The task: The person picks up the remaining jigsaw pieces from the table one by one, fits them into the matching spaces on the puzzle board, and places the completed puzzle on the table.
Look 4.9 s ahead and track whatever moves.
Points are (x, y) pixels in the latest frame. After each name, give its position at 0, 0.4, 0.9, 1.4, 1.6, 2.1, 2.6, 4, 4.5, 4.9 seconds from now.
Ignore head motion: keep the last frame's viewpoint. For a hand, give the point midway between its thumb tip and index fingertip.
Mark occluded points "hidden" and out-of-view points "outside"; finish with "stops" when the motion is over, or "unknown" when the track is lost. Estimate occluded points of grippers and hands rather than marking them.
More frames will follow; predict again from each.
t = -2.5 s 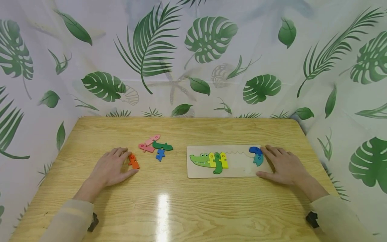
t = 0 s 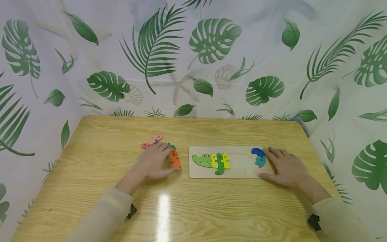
orange puzzle piece: (176, 160) (184, 160) (194, 160) (205, 161) (208, 161) (214, 161) (220, 161) (231, 161) stops
left hand: (184, 155) (192, 155) (201, 156) (210, 157) (213, 157) (219, 157) (225, 157) (234, 157) stops

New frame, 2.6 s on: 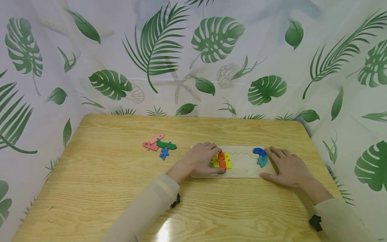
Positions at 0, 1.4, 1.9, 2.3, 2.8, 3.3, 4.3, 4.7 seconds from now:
orange puzzle piece: (222, 161) (232, 161) stops
left hand: (227, 157) (235, 157) stops

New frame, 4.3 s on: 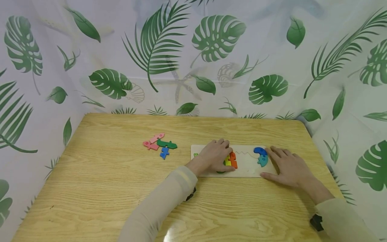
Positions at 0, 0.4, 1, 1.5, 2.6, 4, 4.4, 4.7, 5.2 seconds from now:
left hand: (236, 157) (236, 157) (236, 157) (233, 155) (210, 147) (171, 134) (168, 133) (167, 134) (166, 136)

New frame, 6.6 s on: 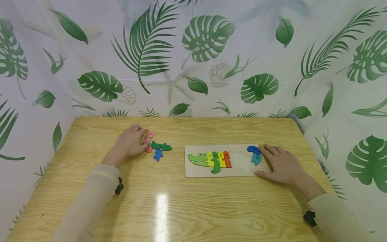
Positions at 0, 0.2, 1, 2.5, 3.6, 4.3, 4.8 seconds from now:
light pink puzzle piece: (149, 136) (149, 136) (148, 136) (147, 136) (147, 135) (154, 137) (162, 139)
left hand: (158, 135) (159, 135) (157, 137) (158, 134) (159, 134) (165, 135) (173, 138)

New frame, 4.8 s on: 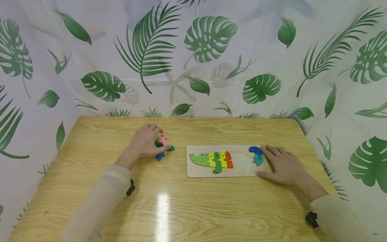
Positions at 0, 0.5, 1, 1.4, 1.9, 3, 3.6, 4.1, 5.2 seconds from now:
light pink puzzle piece: (164, 139) (173, 143) (183, 146) (193, 150) (204, 152) (222, 155) (230, 157) (232, 158) (235, 158)
left hand: (174, 138) (182, 141) (192, 144) (200, 147) (210, 150) (227, 154) (234, 155) (236, 156) (238, 155)

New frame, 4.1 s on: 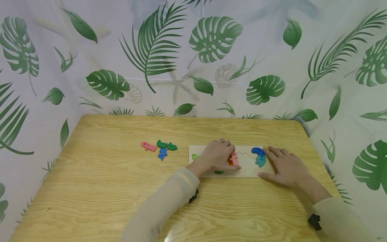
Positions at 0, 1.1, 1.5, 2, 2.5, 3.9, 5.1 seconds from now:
left hand: (238, 156) (241, 156) (241, 156) (241, 157) (240, 158) (228, 150) (193, 142)

